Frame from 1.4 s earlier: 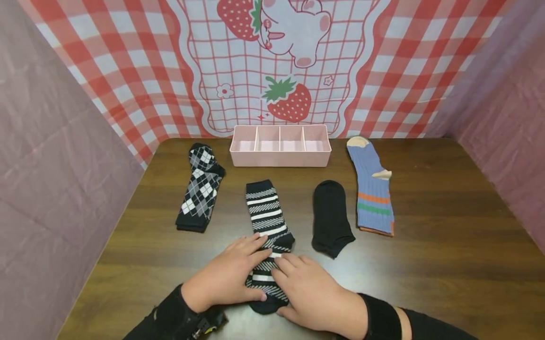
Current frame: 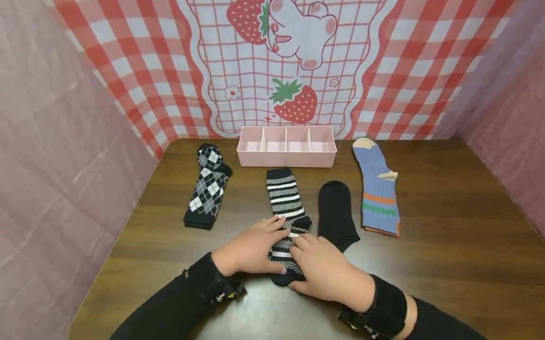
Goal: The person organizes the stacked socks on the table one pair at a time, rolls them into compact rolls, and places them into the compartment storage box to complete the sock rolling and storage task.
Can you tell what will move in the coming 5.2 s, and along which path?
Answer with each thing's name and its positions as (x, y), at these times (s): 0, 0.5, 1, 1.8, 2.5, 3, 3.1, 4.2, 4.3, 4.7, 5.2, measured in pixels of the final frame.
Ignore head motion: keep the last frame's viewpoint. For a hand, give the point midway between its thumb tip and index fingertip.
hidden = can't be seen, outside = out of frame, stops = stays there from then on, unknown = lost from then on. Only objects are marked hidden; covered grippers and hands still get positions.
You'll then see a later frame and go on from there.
right hand: (294, 268) (295, 268) (294, 267) (296, 268) (295, 267) (296, 266) (296, 268) (295, 251) (295, 252) (297, 258) (294, 260)

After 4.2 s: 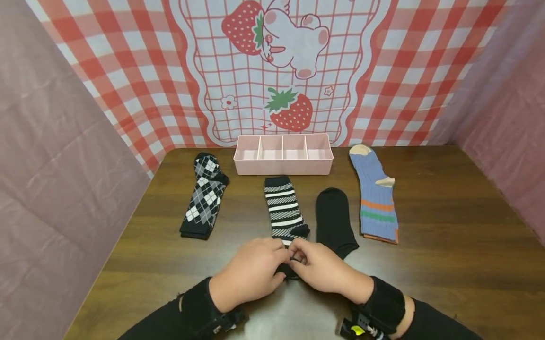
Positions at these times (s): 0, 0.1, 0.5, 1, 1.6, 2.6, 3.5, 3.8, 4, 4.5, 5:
black and white striped socks: (287, 229) (287, 228) (287, 229) (285, 231) (286, 233) (285, 235) (283, 240) (285, 241) (286, 242) (288, 247) (288, 251)
left hand: (290, 268) (288, 270) (287, 271) (287, 260) (286, 257) (290, 263) (282, 256) (284, 251) (288, 252) (294, 265) (290, 256)

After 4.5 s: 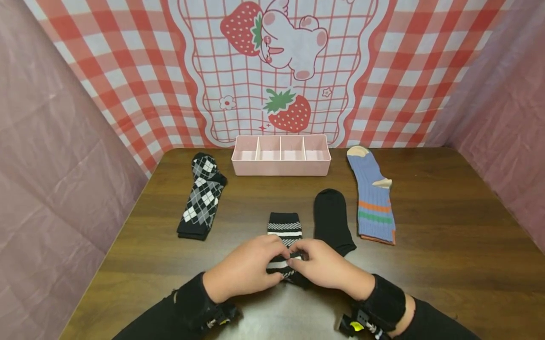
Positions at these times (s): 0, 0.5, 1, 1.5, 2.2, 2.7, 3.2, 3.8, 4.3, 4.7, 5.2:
black and white striped socks: (285, 247) (285, 252) (280, 259) (279, 258) (280, 259) (281, 258) (282, 258) (283, 258) (285, 262) stops
left hand: (292, 266) (287, 257) (284, 253) (279, 250) (284, 262) (285, 258) (283, 254) (284, 254) (290, 259) (290, 257) (288, 250)

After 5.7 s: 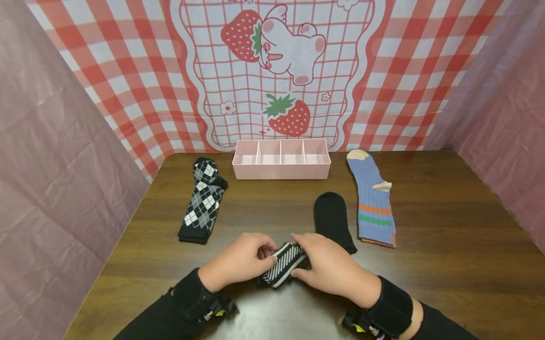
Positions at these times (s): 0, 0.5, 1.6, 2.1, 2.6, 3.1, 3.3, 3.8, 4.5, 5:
black and white striped socks: (283, 264) (287, 259) (291, 253) (290, 253) (293, 253) (287, 251) (283, 227) (262, 166) (249, 149) (245, 144)
left hand: (282, 254) (281, 255) (270, 211) (243, 149) stops
right hand: (295, 253) (303, 249) (297, 245) (297, 244) (298, 245) (294, 242) (290, 217) (272, 163) (261, 145) (254, 142)

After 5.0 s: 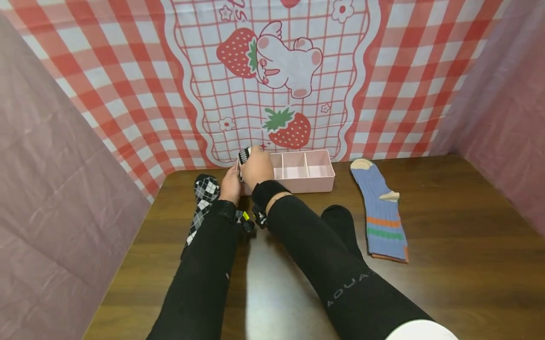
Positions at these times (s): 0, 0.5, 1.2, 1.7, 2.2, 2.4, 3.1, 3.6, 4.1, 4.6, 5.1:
black and white striped socks: (244, 159) (242, 166) (245, 169) (247, 168) (249, 165) (246, 170) stops
plain black ankle socks: (342, 228) (342, 228) (342, 228) (342, 228) (342, 228) (342, 228) (339, 247) (338, 247) (314, 256) (294, 259) (292, 258)
left hand: (244, 164) (245, 166) (243, 167) (243, 166) (255, 159) (275, 168) (339, 277) (337, 283) (316, 294) (298, 299) (296, 297)
right hand: (254, 156) (250, 164) (252, 175) (254, 179) (265, 190) (282, 204) (339, 232) (337, 238) (317, 246) (298, 252) (304, 280)

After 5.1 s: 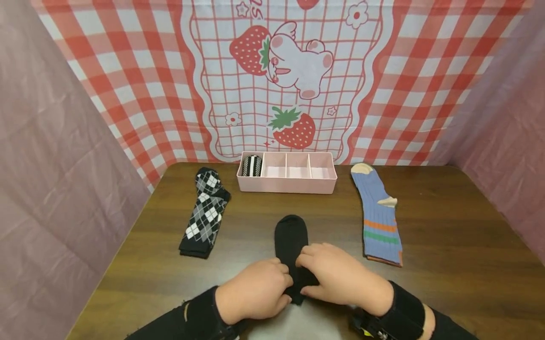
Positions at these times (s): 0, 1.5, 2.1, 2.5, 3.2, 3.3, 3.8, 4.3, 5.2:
left hand: (294, 294) (296, 289) (295, 270) (291, 268) (293, 284) (292, 283) (287, 271) (288, 273) (293, 272)

